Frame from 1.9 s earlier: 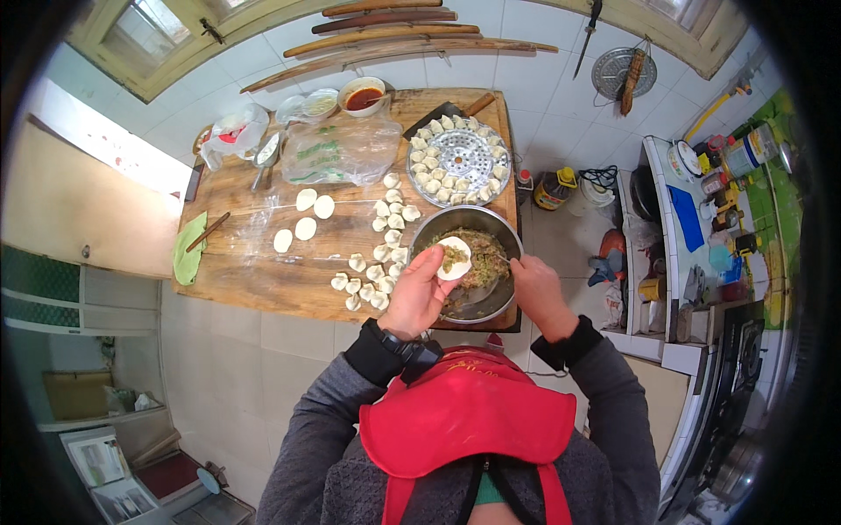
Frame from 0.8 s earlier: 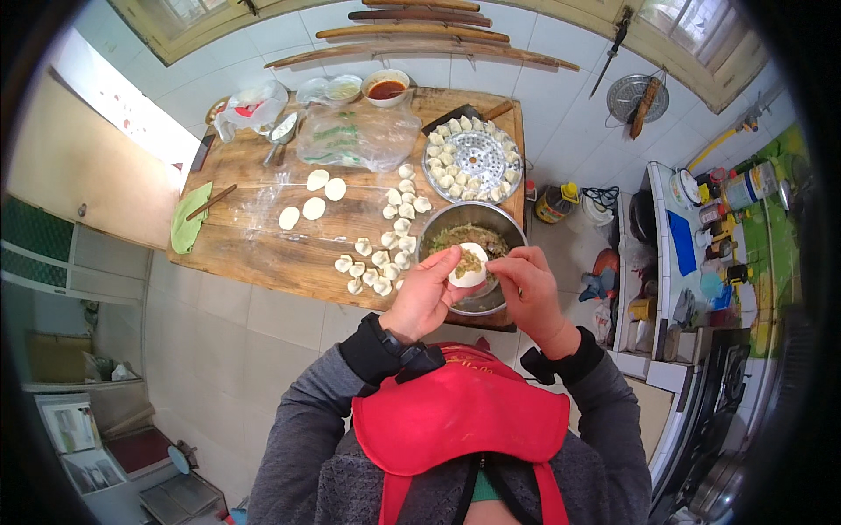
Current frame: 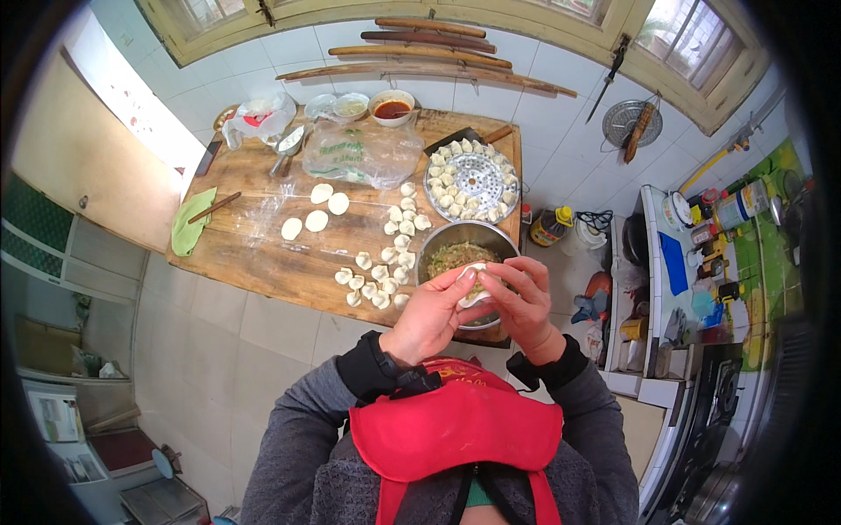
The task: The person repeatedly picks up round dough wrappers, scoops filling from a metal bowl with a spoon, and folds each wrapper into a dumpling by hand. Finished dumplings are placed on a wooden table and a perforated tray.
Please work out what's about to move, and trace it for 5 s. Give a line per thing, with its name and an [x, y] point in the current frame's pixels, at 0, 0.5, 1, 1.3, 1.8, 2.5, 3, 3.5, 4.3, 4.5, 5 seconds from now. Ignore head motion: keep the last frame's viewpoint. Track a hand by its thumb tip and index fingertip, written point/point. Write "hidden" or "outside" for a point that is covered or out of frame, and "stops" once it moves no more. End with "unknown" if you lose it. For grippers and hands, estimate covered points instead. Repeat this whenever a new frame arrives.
round dough wrapper / dumpling: [473, 285] [468, 283] [464, 279] [465, 280] [472, 278] [477, 273] [484, 244] [492, 249] [519, 286] [521, 298] [512, 301]
left hand: [466, 270]/[486, 266] [462, 273]/[479, 263] [457, 269]/[458, 257] [471, 296]/[474, 263] [464, 286]/[471, 272] [464, 267]/[462, 249] [470, 237]/[466, 224] [467, 241]/[466, 221] [492, 268]/[495, 245] [502, 287]/[497, 243] [520, 312]/[504, 235]
right hand: [493, 292]/[484, 275] [478, 283]/[475, 273] [475, 282]/[474, 273] [486, 279]/[483, 269] [481, 286]/[486, 269] [496, 273]/[496, 257] [501, 278]/[496, 271] [500, 274]/[522, 260] [524, 309]/[535, 223] [513, 321]/[522, 228] [516, 315]/[518, 277]

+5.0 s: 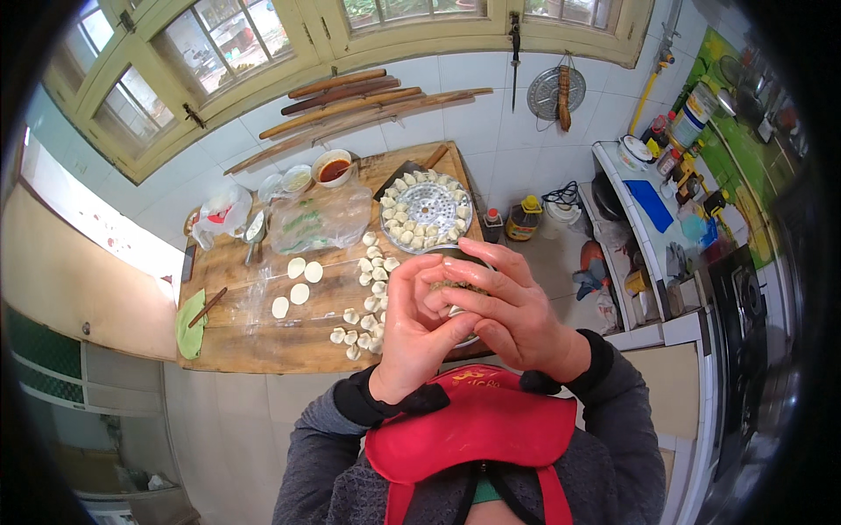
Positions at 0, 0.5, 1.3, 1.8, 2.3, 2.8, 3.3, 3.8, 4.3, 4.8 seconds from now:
round dough wrapper / dumpling: [459, 312] [457, 296] [448, 255] [445, 245] [450, 256] [450, 267] [450, 268] [436, 307] [428, 337] [412, 331]
left hand: [473, 320]/[434, 257] [435, 297]/[483, 305] [449, 265]/[484, 300] [458, 258]/[481, 308] [462, 265]/[482, 302] [462, 277]/[480, 290] [449, 265]/[478, 276] [448, 297]/[470, 305] [445, 330]/[460, 340] [410, 297]/[463, 313]
right hand: [464, 324]/[453, 291] [485, 267]/[437, 289] [464, 259]/[423, 278] [467, 272]/[436, 264] [477, 262]/[436, 271] [465, 270]/[438, 276] [466, 250]/[429, 272] [450, 283]/[421, 309] [437, 319]/[421, 330] [442, 357]/[425, 303]

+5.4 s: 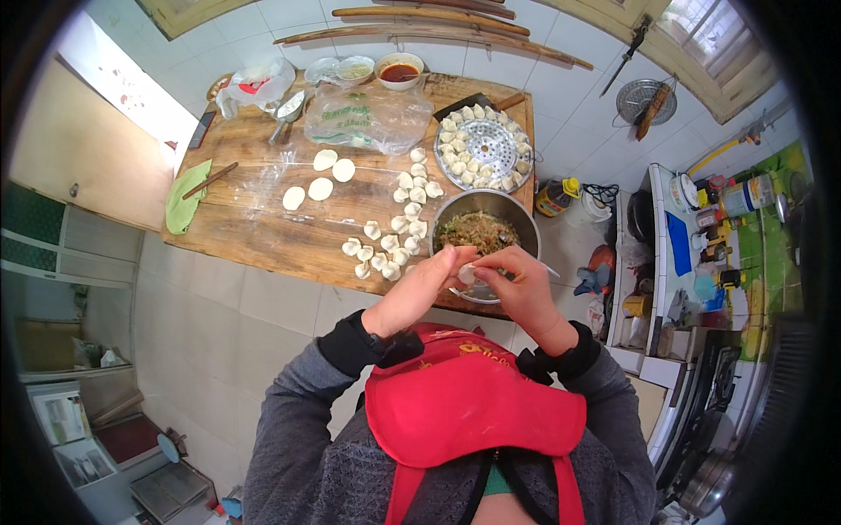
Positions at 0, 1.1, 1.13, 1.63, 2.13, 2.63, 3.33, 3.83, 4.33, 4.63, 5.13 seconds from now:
round dough wrapper / dumpling: [468, 274] [376, 206] [377, 206] [387, 210] stops
round dough wrapper / dumpling: [321, 189] [321, 189] [321, 189] [321, 189] [321, 189] [328, 201] [348, 193] [379, 253] [391, 280] [414, 278] [450, 262]
metal spoon: [547, 268] [519, 248] [521, 249] [526, 259] [526, 275] [519, 296] [497, 296] [490, 294] [476, 287] [470, 275] [499, 257]
left hand: [450, 250]/[477, 261] [380, 212]/[380, 212] [379, 208]/[379, 207] [345, 191]/[347, 185] [325, 192]/[318, 187] [321, 194]/[317, 194] [320, 205]/[325, 206] [356, 260]/[367, 254] [378, 283]/[386, 277] [399, 275]/[409, 273] [436, 250]/[445, 249]
right hand: [479, 273]/[480, 265] [524, 270]/[525, 248] [532, 274]/[533, 252] [539, 278]/[539, 268] [544, 299]/[539, 289] [542, 295]/[537, 289] [517, 296]/[516, 295] [506, 295]/[506, 297] [491, 293]/[489, 294] [490, 281]/[486, 282] [519, 270]/[515, 270]

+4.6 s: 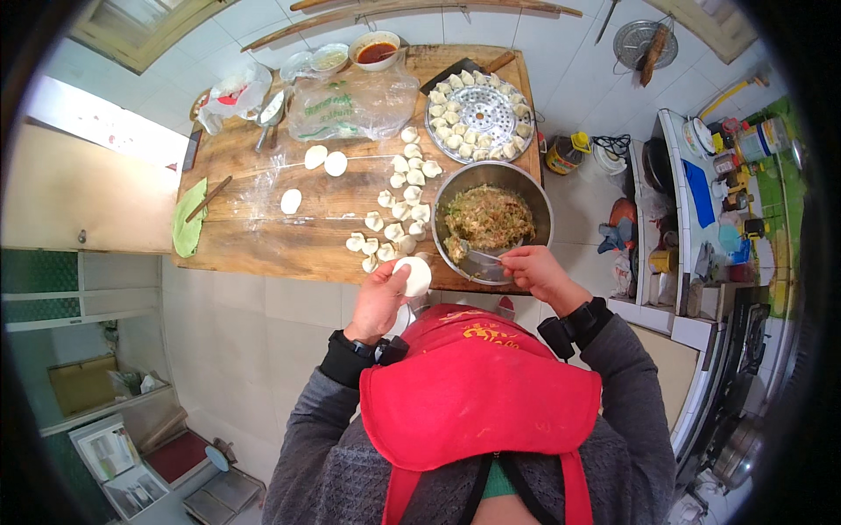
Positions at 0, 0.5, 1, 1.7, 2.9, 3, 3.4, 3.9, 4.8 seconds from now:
round dough wrapper / dumpling: [413, 276] [451, 250] [480, 235] [490, 214] [491, 201] [494, 202] [490, 208] [494, 221] [492, 248]
metal spoon: [481, 255] [509, 233] [517, 236] [530, 223] [527, 225] [526, 226] [527, 224] [540, 216] hidden
left hand: [405, 267]/[415, 263] [441, 234]/[451, 231] [461, 218]/[481, 214] [468, 205]/[486, 199] [462, 192]/[481, 189] [466, 193]/[485, 190] [466, 198]/[485, 194] [467, 207]/[487, 205] [469, 218]/[489, 212]
right hand: [503, 259]/[499, 260] [532, 245]/[528, 245] [545, 254]/[542, 243] [559, 251]/[558, 241] [553, 255]/[551, 240] [550, 258]/[548, 243] [557, 255]/[557, 241] [558, 236]/[556, 229] [496, 243]/[498, 237]

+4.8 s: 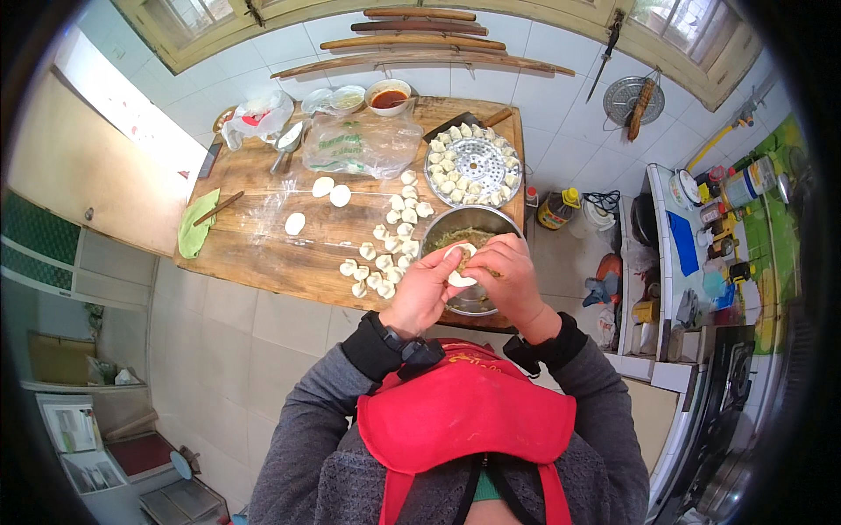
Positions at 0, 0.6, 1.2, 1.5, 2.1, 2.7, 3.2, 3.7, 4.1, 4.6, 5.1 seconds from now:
round dough wrapper / dumpling: [461, 265] [469, 277] [468, 277] [468, 280] [466, 282] [465, 281] [467, 276] [469, 276] [466, 272] [474, 271] [478, 274]
left hand: [449, 249]/[468, 246] [454, 255]/[475, 254] [456, 260]/[477, 252] [458, 268]/[476, 255] [456, 275]/[460, 270] [463, 298]/[466, 269] [461, 288]/[457, 250] [457, 281]/[455, 251] [442, 270]/[436, 238] [454, 270]/[448, 238] [452, 269]/[446, 235]
right hand: [471, 272]/[473, 265] [492, 287]/[484, 279] [480, 285]/[475, 269] [476, 283]/[470, 268] [469, 291]/[469, 280] [470, 289]/[476, 276] [478, 289]/[489, 257] [469, 283]/[480, 262] [472, 289]/[493, 269] [483, 278]/[499, 264] [480, 290]/[510, 242]

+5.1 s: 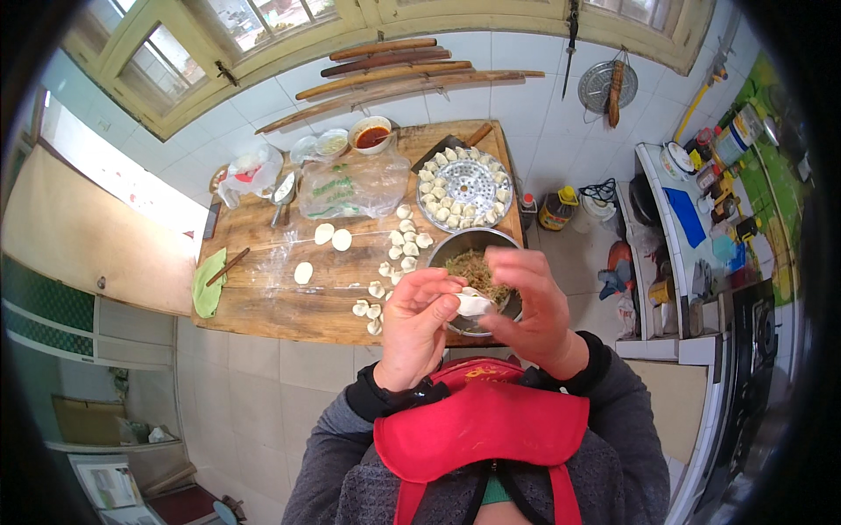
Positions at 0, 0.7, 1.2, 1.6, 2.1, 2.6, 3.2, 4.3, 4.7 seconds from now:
round dough wrapper / dumpling: [473, 303] [477, 337] [463, 351] [456, 356] [457, 355] [449, 362] [425, 345] [414, 377] [427, 379]
left hand: [449, 302]/[438, 270] [478, 344]/[438, 273] [417, 338]/[480, 340] [421, 339]/[460, 382] [426, 334]/[471, 381] [420, 329]/[466, 374] [368, 320]/[443, 346] [354, 363]/[437, 367] [388, 362]/[451, 398]
right hand: [477, 318]/[496, 270] [468, 356]/[457, 303] [475, 335]/[432, 329] [460, 337]/[407, 320] [452, 342]/[408, 324] [437, 345]/[391, 321] [414, 382]/[403, 294] [406, 392]/[385, 320] [419, 381]/[378, 353]

